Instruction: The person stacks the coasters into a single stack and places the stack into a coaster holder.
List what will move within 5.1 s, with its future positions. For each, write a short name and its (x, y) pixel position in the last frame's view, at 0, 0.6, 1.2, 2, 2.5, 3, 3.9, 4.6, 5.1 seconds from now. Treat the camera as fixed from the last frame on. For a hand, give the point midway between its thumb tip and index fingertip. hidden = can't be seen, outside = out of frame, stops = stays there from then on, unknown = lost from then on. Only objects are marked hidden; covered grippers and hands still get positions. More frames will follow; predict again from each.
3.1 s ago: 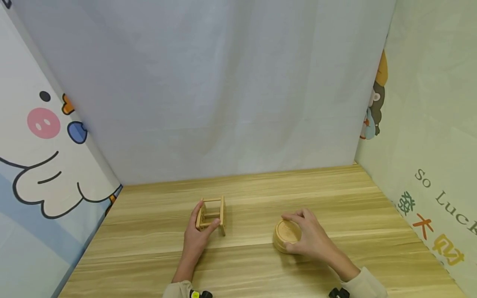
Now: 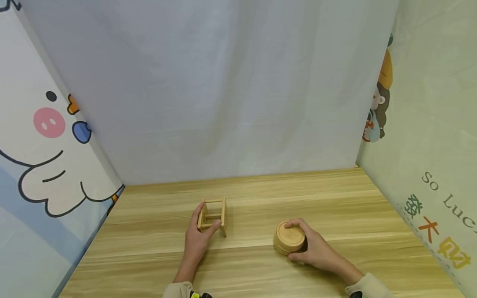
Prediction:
stack of round wooden coasters: (289, 238) (290, 238) (291, 238) (290, 238) (290, 238) (291, 238) (290, 236) (283, 231) (282, 223)
left hand: (210, 207) (213, 204) (244, 212) (273, 224) (278, 228) (278, 228) (277, 222) (268, 219) (263, 213)
right hand: (280, 236) (281, 236) (282, 237) (282, 237) (281, 238) (281, 238) (282, 236) (279, 227) (277, 218)

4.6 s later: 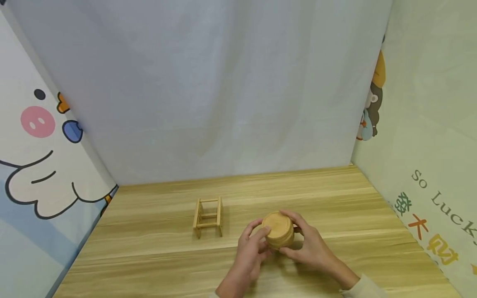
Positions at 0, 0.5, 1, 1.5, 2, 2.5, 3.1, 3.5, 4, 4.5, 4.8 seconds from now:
stack of round wooden coasters: (278, 229) (277, 222) (279, 221) (278, 221) (277, 222) (275, 221) (270, 221) (263, 220) (253, 217) (243, 209) (239, 208)
left hand: (263, 218) (259, 212) (259, 213) (258, 213) (260, 213) (258, 211) (253, 213) (246, 214) (238, 211) (229, 204) (224, 202)
right hand: (274, 225) (273, 217) (271, 213) (270, 212) (270, 213) (267, 214) (259, 215) (251, 215) (243, 212) (234, 205) (230, 203)

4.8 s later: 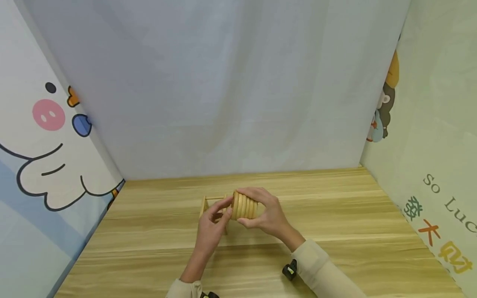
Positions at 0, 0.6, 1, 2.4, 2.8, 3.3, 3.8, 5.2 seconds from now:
stack of round wooden coasters: (244, 207) (236, 203) (230, 203) (213, 204) (212, 204) (210, 204) (210, 206) hidden
left hand: (230, 200) (222, 198) (217, 197) (202, 197) stops
right hand: (236, 201) (226, 199) (221, 199) (205, 200) stops

